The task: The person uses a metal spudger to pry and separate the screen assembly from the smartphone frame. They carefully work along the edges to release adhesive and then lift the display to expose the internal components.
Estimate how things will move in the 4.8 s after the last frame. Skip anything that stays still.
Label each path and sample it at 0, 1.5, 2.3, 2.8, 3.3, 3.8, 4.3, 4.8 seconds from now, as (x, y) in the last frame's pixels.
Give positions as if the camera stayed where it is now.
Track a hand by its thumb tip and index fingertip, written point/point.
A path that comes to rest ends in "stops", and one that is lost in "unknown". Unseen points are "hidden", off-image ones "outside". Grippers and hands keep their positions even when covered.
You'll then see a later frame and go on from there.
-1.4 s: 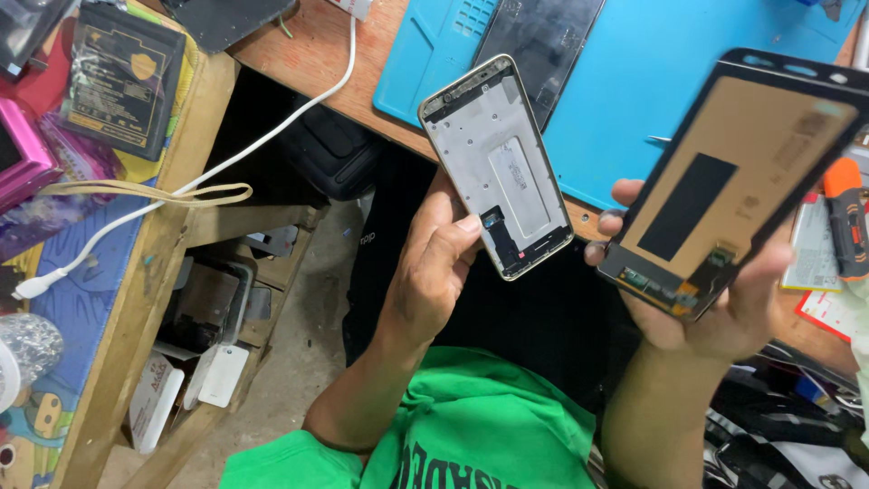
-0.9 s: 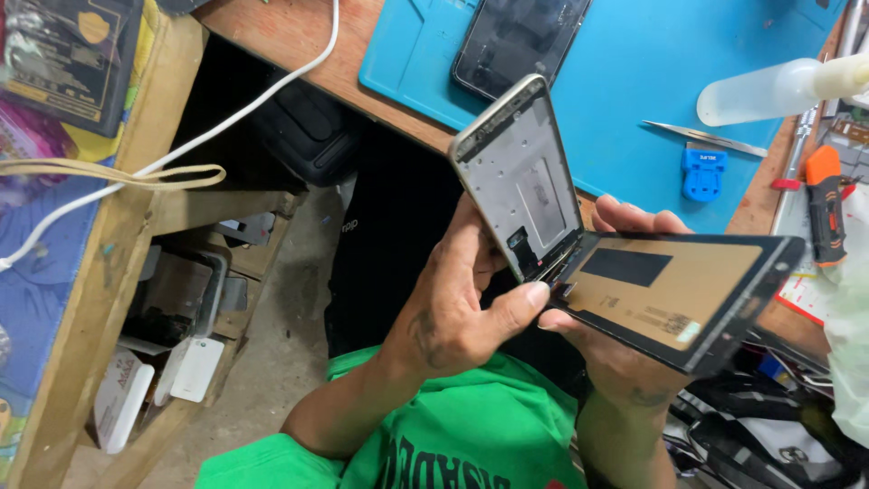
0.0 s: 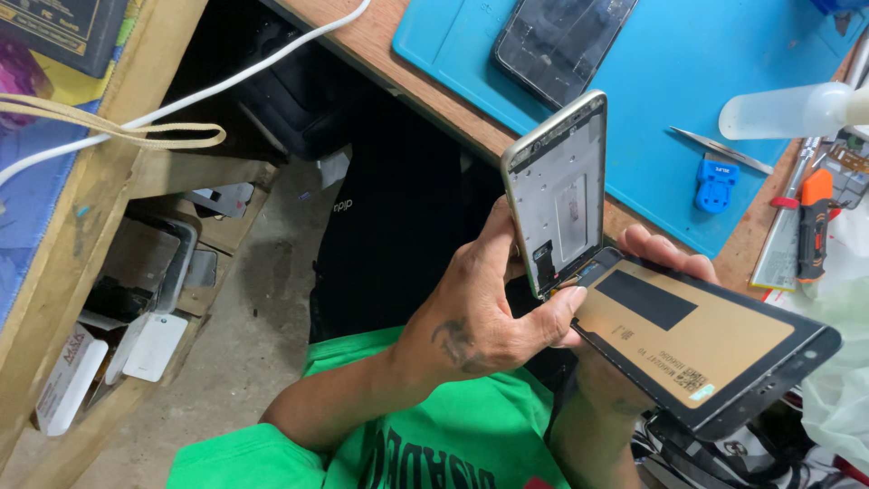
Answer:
silver smartphone frame: (557, 194) (591, 207) (599, 217) (591, 209) (594, 213) (600, 218) (601, 223) (594, 221)
left hand: (574, 295)/(557, 191) (573, 282)/(578, 225) (576, 280)/(577, 223) (576, 287)/(576, 225) (568, 283)/(573, 222) (566, 280)/(578, 214) (562, 281)/(578, 220) (557, 280)/(577, 228)
right hand: (609, 330)/(694, 261) (559, 335)/(696, 285) (559, 331)/(702, 286) (564, 332)/(715, 283) stops

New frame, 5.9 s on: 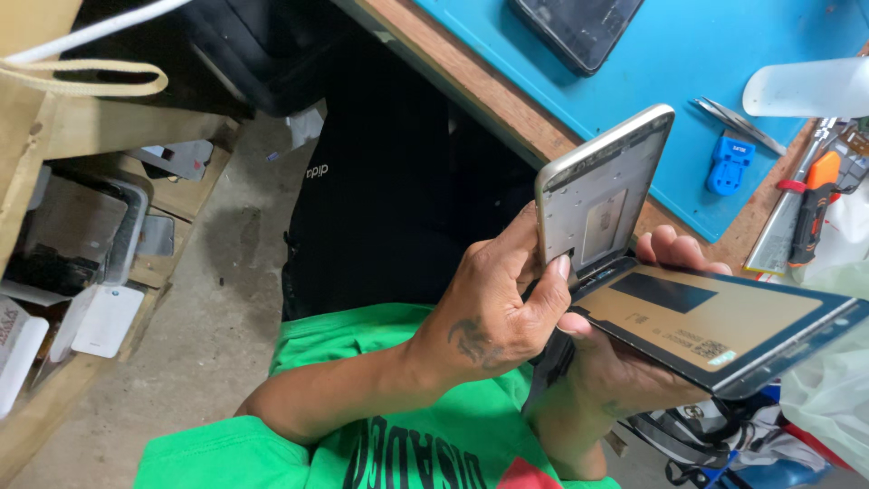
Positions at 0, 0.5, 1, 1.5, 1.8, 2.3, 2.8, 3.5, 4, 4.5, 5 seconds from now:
silver smartphone frame: (600, 193) (605, 193) (608, 191) (608, 199) (607, 201) (611, 194) (612, 198) (605, 137) (576, 151) (563, 166) (580, 129)
phone screen assembly with copper backing: (706, 321) (703, 316) (688, 316) (689, 320) (690, 320) (698, 319) (700, 320) (707, 146) (647, 119) (660, 144) (662, 144)
left hand: (564, 266)/(584, 201) (570, 259)/(593, 211) (581, 247)/(600, 215) (581, 255)/(602, 224) (579, 254)/(597, 225) (579, 265)/(602, 224) (572, 262)/(592, 238) (600, 200)/(613, 171) (587, 204)/(559, 170) (598, 222)/(574, 213) (581, 218)/(619, 201)
right hand: (570, 322)/(723, 270) (573, 312)/(731, 260) (561, 318)/(705, 267) (566, 318)/(705, 270) (566, 320)/(703, 269) (572, 316)/(709, 273) (572, 319)/(713, 271) (637, 224)/(743, 111) (624, 219)/(710, 87) (635, 222)/(728, 92) (643, 226)/(710, 114)

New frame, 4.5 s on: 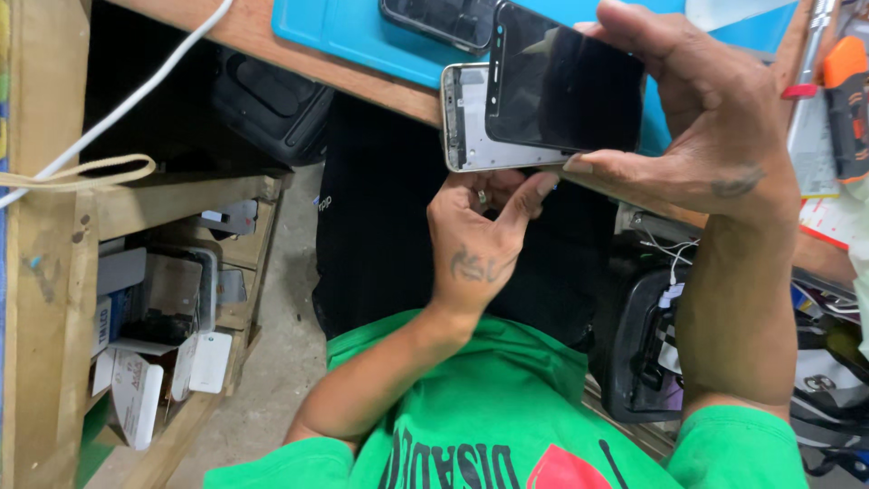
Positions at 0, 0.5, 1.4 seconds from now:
silver smartphone frame: (500, 136) (482, 97) (471, 77)
left hand: (550, 179)/(528, 177) (520, 180)/(545, 153) (519, 163)/(560, 138)
right hand: (575, 169)/(606, 10) (586, 170)/(608, 36) (588, 166)/(628, 56)

